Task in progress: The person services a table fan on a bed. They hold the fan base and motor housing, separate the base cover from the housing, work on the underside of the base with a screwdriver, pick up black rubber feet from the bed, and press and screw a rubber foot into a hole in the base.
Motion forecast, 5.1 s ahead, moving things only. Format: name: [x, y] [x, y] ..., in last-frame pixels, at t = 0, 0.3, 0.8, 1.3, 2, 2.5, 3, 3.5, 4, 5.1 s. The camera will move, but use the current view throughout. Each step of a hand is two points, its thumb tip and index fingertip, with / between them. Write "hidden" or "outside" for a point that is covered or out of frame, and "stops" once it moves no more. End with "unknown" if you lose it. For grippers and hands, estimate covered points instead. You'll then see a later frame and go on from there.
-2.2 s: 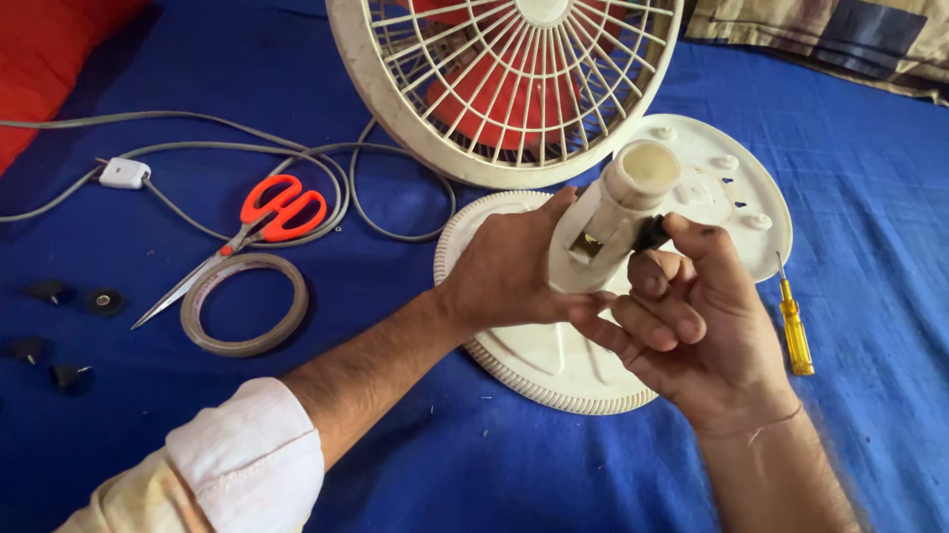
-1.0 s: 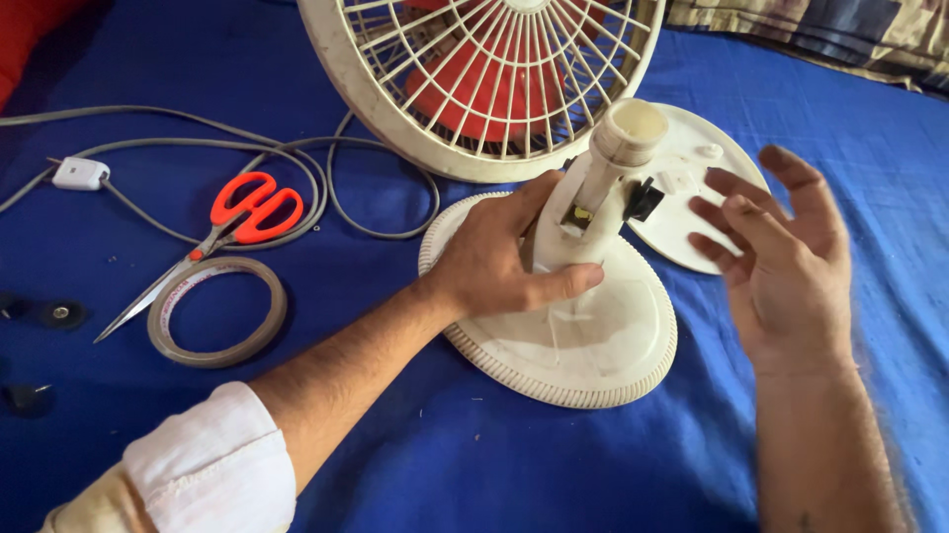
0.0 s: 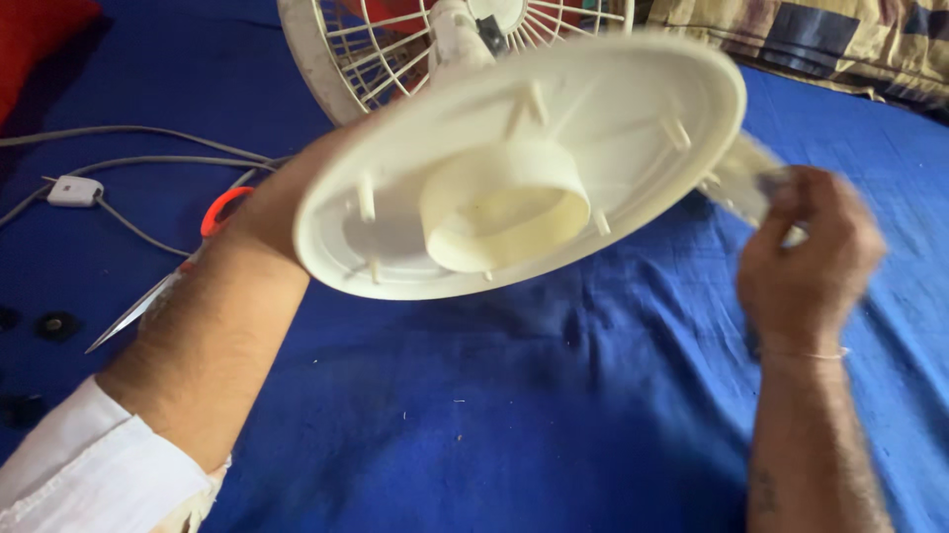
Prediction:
white fan stand with oval base: [512, 170] [488, 147] [552, 237] [555, 200] [574, 206] [556, 211] [537, 208] [522, 210] [520, 214] [467, 380]
white oval base cover plate: [749, 185] [795, 247] [812, 411] [601, 276] [615, 275] [621, 310] [597, 293] [580, 305] [572, 309] [613, 307]
left hand: [465, 82]/[529, 123] [451, 94]/[508, 127] [533, 159]/[550, 175] [551, 179]/[561, 186] [533, 230]/[556, 164] [472, 288]/[506, 227] [461, 281]/[503, 247] [432, 277]/[501, 252] [446, 295]/[503, 262] [469, 248]/[481, 242]
right hand: [796, 204]/[780, 199] [937, 202]/[904, 192] outside/[920, 222] [806, 180]/[774, 242] [796, 176]/[747, 232] [775, 184]/[733, 199] [764, 185]/[715, 196] [736, 187]/[698, 224] [659, 267]/[678, 198] [778, 231]/[762, 203]

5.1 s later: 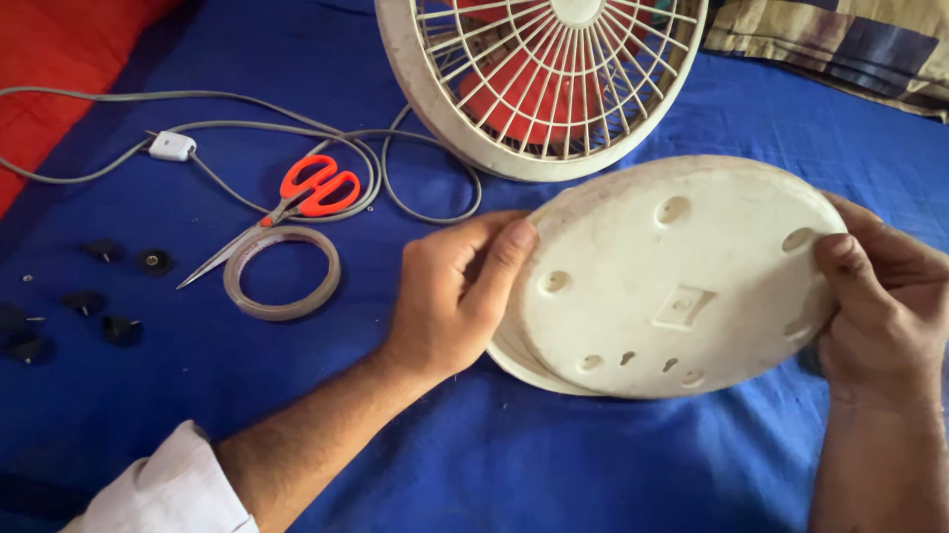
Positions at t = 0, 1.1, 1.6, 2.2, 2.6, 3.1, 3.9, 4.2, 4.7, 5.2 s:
white fan stand with oval base: [512, 352] [627, 261] [611, 231] [621, 231] [636, 249] [635, 258] [692, 264] [714, 284] [714, 287] [697, 266]
white oval base cover plate: [679, 281] [868, 215] [836, 263] stops
yellow-handled screwdriver: [837, 358] [837, 358] [814, 369] [917, 241] [624, 265] hidden hidden hidden hidden hidden
left hand: [528, 226]/[536, 225] [537, 232]/[531, 198] [500, 206]/[498, 177] [509, 213]/[501, 191] [533, 238]/[523, 216] [548, 251]/[545, 237] [606, 193]/[612, 222] [607, 187]/[622, 196] [608, 182]/[624, 185] [590, 183]/[609, 188]
right hand: [833, 242]/[818, 213] [905, 235]/[854, 244] [783, 346]/[841, 370] [847, 319]/[881, 310] [622, 296]/[637, 278] [609, 297]/[609, 275] [687, 306]/[692, 278] [727, 306]/[722, 306] [710, 294]/[712, 296] [713, 287]/[728, 262]

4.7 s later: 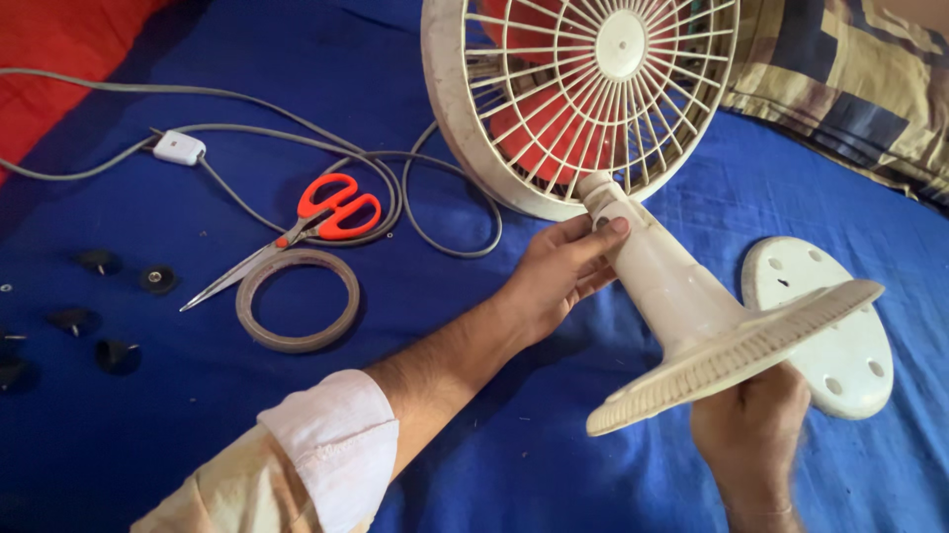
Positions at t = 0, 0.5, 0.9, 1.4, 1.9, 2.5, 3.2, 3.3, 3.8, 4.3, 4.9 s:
white fan stand with oval base: [712, 338] [695, 314] [691, 313] [695, 316] [692, 320] [690, 319] [692, 327] [694, 325] [693, 327] stops
left hand: [618, 224]/[630, 228] [599, 223]/[614, 228] [594, 222]/[608, 226] [592, 223]/[599, 217] [591, 227]/[591, 207] [587, 228]/[589, 213] [590, 232]/[584, 211] [591, 234]/[582, 213] [588, 230]/[577, 208] [590, 232]/[590, 216] [591, 233]/[601, 231]
right hand: [707, 343]/[707, 345] [712, 338]/[728, 315] [714, 335]/[722, 312] [708, 343]/[720, 322] [723, 339]/[720, 331] [706, 350]/[714, 322] [705, 344]/[700, 344] [700, 349]/[700, 344] [708, 351]/[719, 326] [702, 355]/[704, 338] [699, 351]/[707, 338]

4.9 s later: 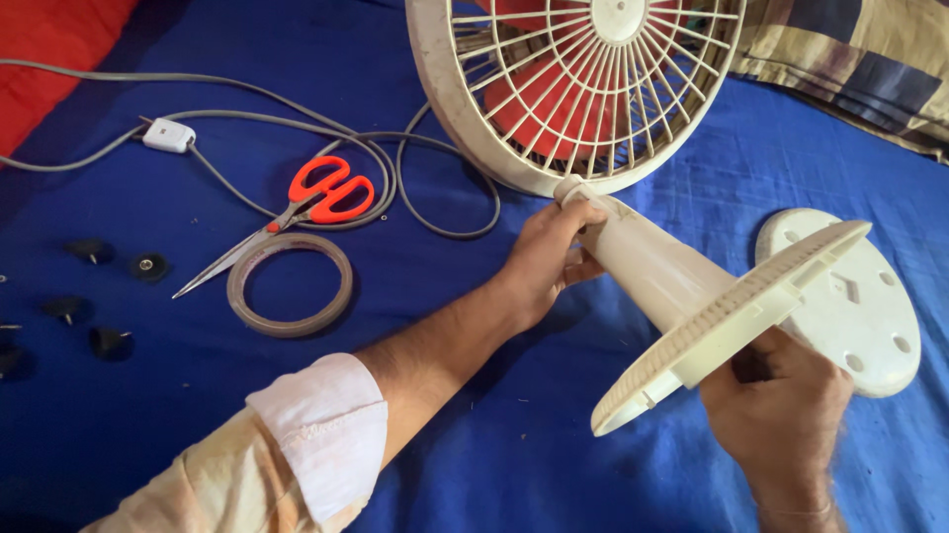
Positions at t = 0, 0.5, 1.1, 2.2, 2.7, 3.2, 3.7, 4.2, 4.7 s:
white fan stand with oval base: [710, 309] [712, 315] [719, 316] [683, 279] [687, 299] [692, 304] [691, 306] [672, 300] [647, 301]
white oval base cover plate: [845, 301] [845, 301] [845, 301] [845, 301] [845, 301] [845, 301] [845, 301] [845, 301] [884, 305]
yellow-handled screwdriver: hidden hidden hidden [708, 290] hidden hidden hidden [914, 380] [837, 322]
left hand: [595, 211]/[607, 209] [600, 212]/[612, 204] [603, 217]/[615, 209] [594, 201]/[632, 234] [591, 211]/[593, 199] [592, 214]/[588, 195] [590, 212]/[582, 187] [580, 194]/[567, 164] [628, 154]/[608, 97]
right hand: [710, 330]/[718, 316] [708, 321]/[712, 325] [714, 323]/[732, 311] [697, 302]/[717, 278] [696, 325]/[706, 317] [695, 322]/[707, 309] [695, 324]/[696, 320] outside [781, 313]/[844, 300]

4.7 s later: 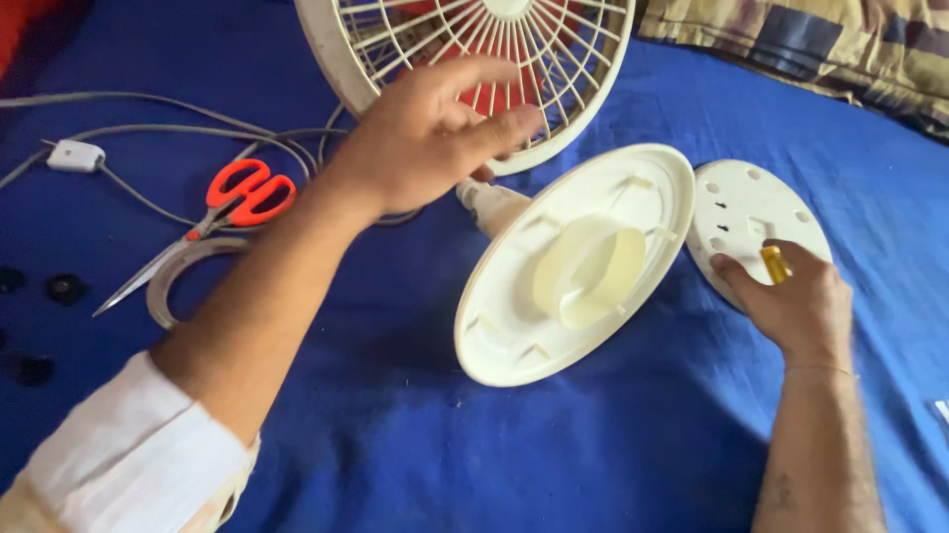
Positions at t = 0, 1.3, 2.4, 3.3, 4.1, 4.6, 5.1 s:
white fan stand with oval base: [575, 264] [561, 260] [481, 333] [547, 182] [483, 227] [568, 169] [565, 177]
white oval base cover plate: [759, 234] [748, 277] [634, 240] [628, 287] [642, 281] [624, 286] [618, 284]
yellow-handled screwdriver: [774, 265] [797, 242] [745, 221] [728, 239] [754, 241] [749, 242] [773, 237]
left hand: [529, 124]/[516, 72] [483, 247]/[490, 227] [494, 237]/[495, 155] [534, 284]/[523, 203] [545, 304]/[530, 191] [536, 300]/[533, 185] [551, 308]/[536, 180]
right hand: [723, 263]/[779, 244] [722, 258]/[789, 281] [705, 211]/[676, 194] [672, 259]/[670, 253] [717, 230]/[697, 236] [683, 253]/[685, 214] [696, 231]/[712, 187]

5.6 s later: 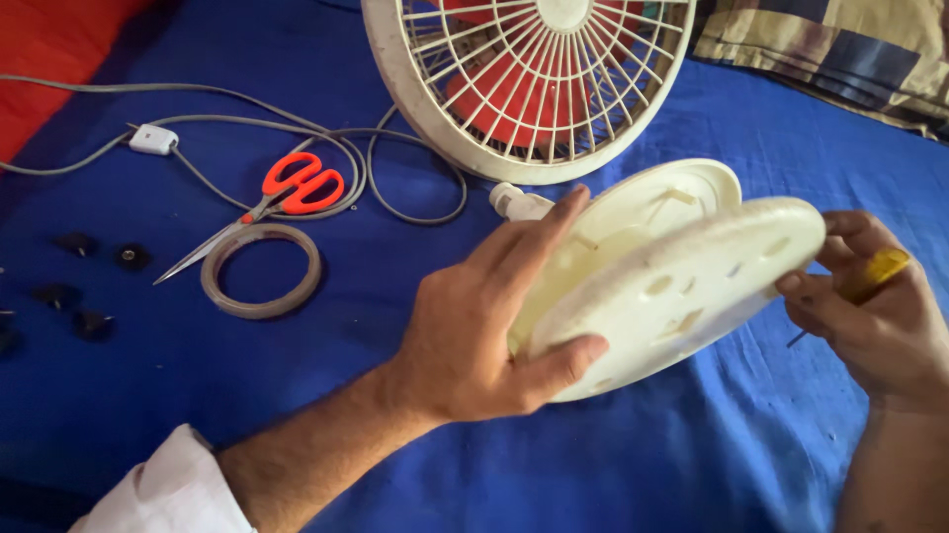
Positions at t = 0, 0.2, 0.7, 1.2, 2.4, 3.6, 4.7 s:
white fan stand with oval base: [608, 237] [616, 276] [634, 278] [653, 285] [547, 206] [570, 172] [539, 191]
white oval base cover plate: [675, 301] [712, 331] [699, 322] [739, 312] [645, 276] [609, 282] [618, 282]
yellow-handled screwdriver: [870, 275] [904, 297] [870, 262] [869, 253] [786, 255] [804, 269] [798, 261]
left hand: [603, 352]/[569, 194] [626, 411]/[579, 209] [623, 418]/[613, 252] [635, 434]/[664, 315] [571, 317]/[572, 209] [540, 269]/[530, 206] [545, 273]/[534, 210]
right hand: [790, 285]/[806, 241] [821, 307]/[828, 280] [820, 265]/[801, 237] [818, 254]/[816, 227] [750, 223]/[720, 237] [741, 233]/[730, 242] [756, 235]/[735, 258]

